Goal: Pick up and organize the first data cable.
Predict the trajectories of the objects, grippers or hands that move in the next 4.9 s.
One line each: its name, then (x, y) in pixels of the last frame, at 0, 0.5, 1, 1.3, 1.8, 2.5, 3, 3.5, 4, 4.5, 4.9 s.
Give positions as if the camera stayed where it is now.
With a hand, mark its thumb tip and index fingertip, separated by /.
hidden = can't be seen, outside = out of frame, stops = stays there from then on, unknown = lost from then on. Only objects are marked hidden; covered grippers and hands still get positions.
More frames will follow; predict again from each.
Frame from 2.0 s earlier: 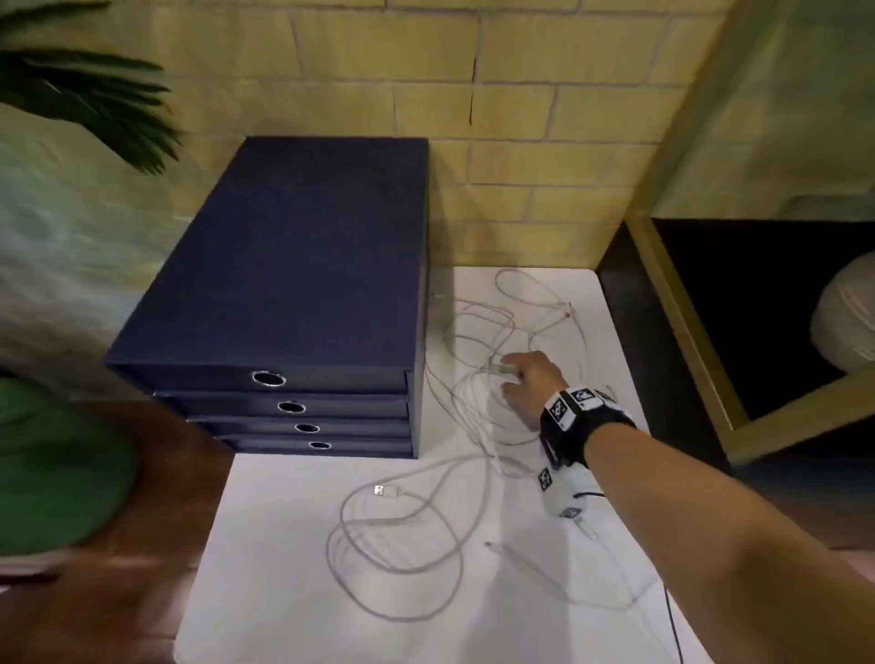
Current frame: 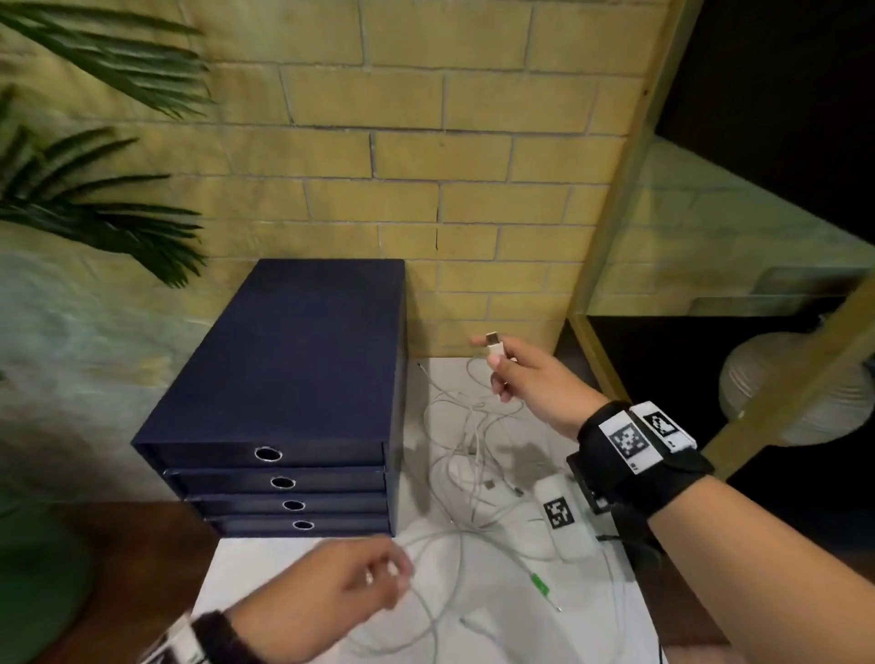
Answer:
white USB data cable: hidden (492, 427) (459, 413) (472, 362) (496, 346) (496, 331) (506, 390) (468, 515) (470, 455) (439, 541) (425, 572)

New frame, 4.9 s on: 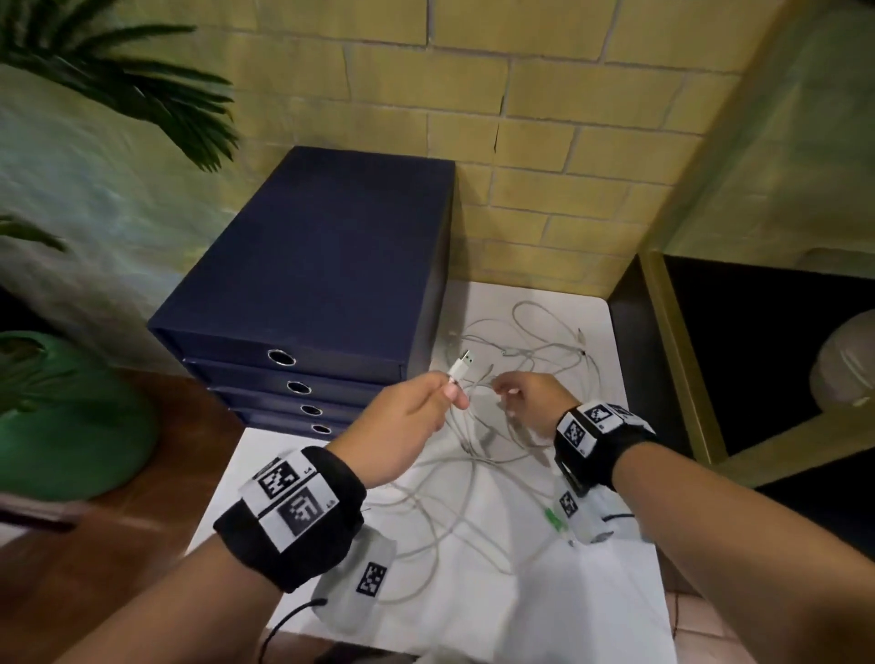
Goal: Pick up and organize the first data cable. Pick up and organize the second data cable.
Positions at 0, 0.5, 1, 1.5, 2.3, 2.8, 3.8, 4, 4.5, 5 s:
white USB data cable: (427, 504) (427, 497) (441, 501) (472, 472) (505, 482) (484, 444) (454, 471) (446, 465) (491, 477) (470, 460)
white USB cable with green tag: (506, 472) (506, 472) (504, 363) (533, 305) (518, 435) (487, 424) (482, 402) (515, 325) (532, 303) (495, 326)
left hand: (452, 381)/(464, 409) (450, 389)/(462, 413) (452, 385)/(470, 410) (467, 350)/(488, 372) (511, 310)/(543, 323) (492, 299)/(519, 309) (401, 296)/(428, 310) (426, 302)/(451, 316) (507, 303)/(485, 329) (430, 273)/(441, 295)
right hand: (511, 397)/(493, 392) (534, 428)/(546, 415) (551, 365)/(545, 368) (590, 267)/(588, 277) (524, 319)/(529, 279) (486, 406)/(509, 334) (554, 380)/(547, 390) (557, 314)/(552, 320) (535, 304)/(541, 293) (518, 399)/(524, 410)

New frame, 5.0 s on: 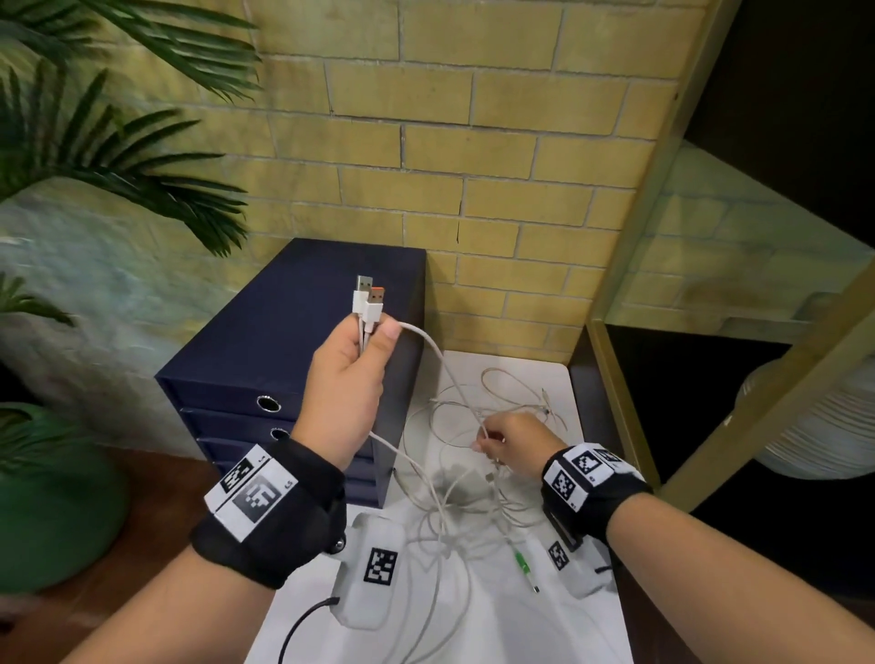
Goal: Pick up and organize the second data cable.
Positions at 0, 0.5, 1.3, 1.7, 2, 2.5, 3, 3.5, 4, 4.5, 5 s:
white USB data cable: (417, 468) (399, 474) (413, 476) (412, 483) (413, 486) (412, 474) (417, 476) (413, 466) (405, 434) (431, 414) (442, 418)
white USB cable with green tag: (448, 372) (475, 248) (482, 252) (462, 341) (488, 229) (501, 165) (486, 270) (463, 359) (410, 427) (438, 414) (463, 406)
left hand: (387, 322)/(394, 337) (374, 332)/(383, 348) (362, 322)/(369, 339) (372, 332)/(379, 347) (384, 337)/(391, 352) (377, 327)/(391, 339) (378, 330)/(391, 340) (356, 319)/(377, 348) (374, 316)/(393, 357) (352, 306)/(372, 345) (354, 301)/(375, 339)
right hand: (475, 442)/(481, 452) (502, 340)/(496, 330) (538, 342)/(529, 332) (536, 464)/(518, 469) (532, 348)/(524, 344) (575, 281)/(557, 267) (547, 387)/(533, 386) (568, 453)/(546, 428) (396, 455)/(407, 441) (483, 434)/(485, 449) (555, 412)/(554, 427)

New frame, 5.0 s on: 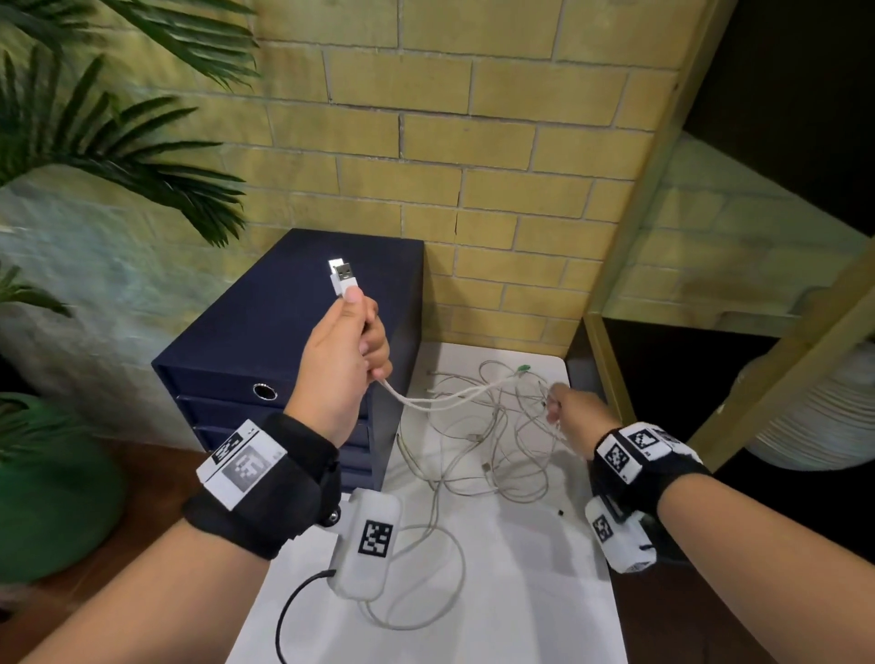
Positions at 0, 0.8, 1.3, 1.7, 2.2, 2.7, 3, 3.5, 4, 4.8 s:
white USB data cable: (437, 407) (439, 430) (435, 437) (438, 433) (424, 474) (419, 465) (404, 482) (387, 461) (396, 457) (433, 446)
white USB cable with green tag: (458, 394) (459, 423) (462, 428) (465, 430) (450, 475) (444, 468) (434, 478) (413, 457) (423, 451) (459, 447)
white USB data cable: hidden hidden hidden hidden hidden (493, 438) (493, 438) (459, 431) (460, 416) (454, 383)
left hand: (350, 287)/(370, 325) (344, 293)/(360, 328) (362, 303)/(373, 343) (350, 309)/(364, 345) (355, 317)/(367, 353) (359, 322)/(369, 354) (371, 351)/(379, 383) (371, 350)/(375, 380) (372, 348)/(379, 377) (435, 327)/(442, 368)
right hand: (550, 403)/(550, 417) (553, 450)/(546, 466) (549, 452)/(539, 463) (560, 444)/(550, 438) (516, 487)/(517, 499) (540, 512)/(526, 496) (511, 469)/(494, 451) (468, 455)/(461, 445) (468, 396)/(449, 389) (449, 343)/(451, 309)

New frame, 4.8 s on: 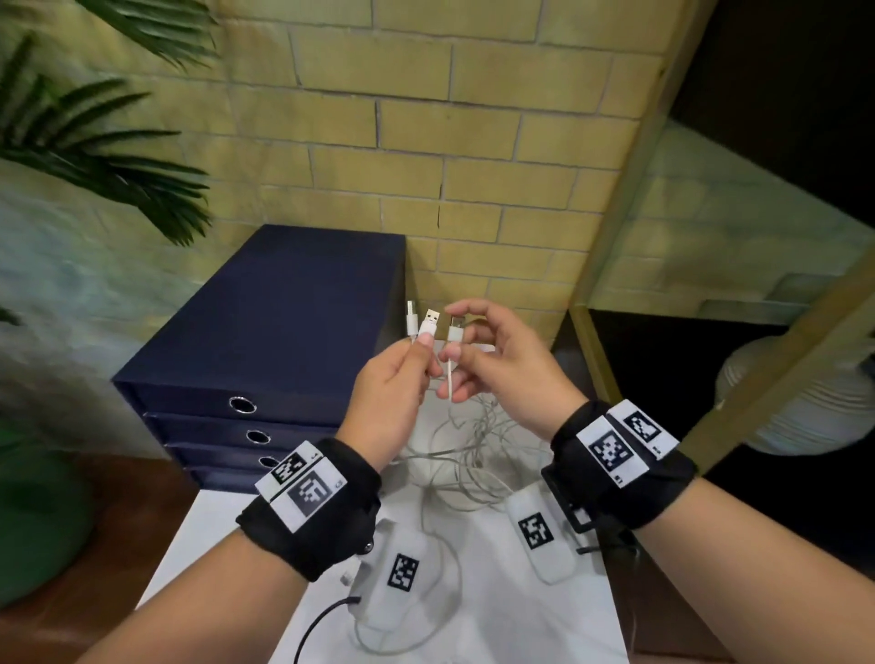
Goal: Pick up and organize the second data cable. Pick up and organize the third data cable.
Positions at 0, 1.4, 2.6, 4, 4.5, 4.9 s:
white USB data cable: (431, 459) (418, 459) (407, 482) (411, 474) (405, 443) (448, 402)
white USB cable with green tag: (458, 459) (446, 461) (443, 478) (447, 470) (412, 450) (469, 390)
white USB data cable: (450, 390) (431, 409) (460, 373) (466, 454) (416, 450) (483, 379)
left hand: (427, 331)/(436, 375) (422, 321)/(433, 352) (368, 320)/(384, 355) (367, 314)/(381, 349) (364, 308)/(377, 347) (357, 310)/(366, 353)
right hand: (443, 347)/(445, 312) (431, 422)/(444, 428) (530, 308)/(518, 314) (540, 432)/(544, 434) (394, 492)/(399, 487) (534, 357)/(541, 367)

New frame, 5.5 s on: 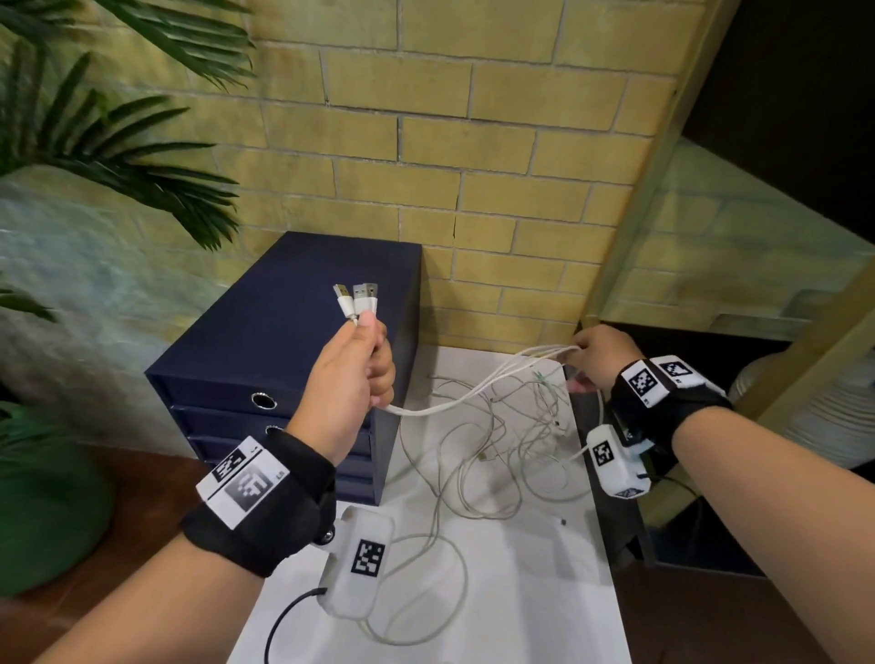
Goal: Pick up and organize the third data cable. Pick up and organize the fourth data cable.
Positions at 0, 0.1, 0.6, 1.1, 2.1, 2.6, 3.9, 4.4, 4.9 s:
white USB data cable: (465, 397) (464, 400) (454, 426) (434, 454) (429, 485) (432, 487) (470, 480) (462, 479) (427, 465)
white USB cable with green tag: (485, 383) (484, 384) (481, 414) (464, 440) (456, 452) (469, 448) (494, 461) (482, 466) (454, 452)
white USB data cable: (506, 367) (505, 367) (494, 405) (476, 435) (472, 439) (481, 441) (504, 468) (489, 474) (467, 466)
white USB data cable: hidden hidden hidden (520, 429) (520, 429) (541, 410) (488, 391) (469, 404) (467, 423)
left hand: (365, 311)/(373, 349) (370, 313)/(376, 352) (367, 328)/(375, 366) (367, 341)/(373, 372) (398, 386)/(397, 416) (397, 373)/(400, 404) (444, 349)/(459, 361) (446, 346)/(463, 371) (400, 311)/(414, 341)
right hand: (558, 356)/(566, 368) (566, 356)/(569, 363) (541, 401)/(527, 405) (558, 465)/(540, 460) (546, 465)/(543, 464) (554, 405)/(540, 405) (472, 360)/(461, 353) (453, 359)/(480, 356) (485, 428)/(485, 436)

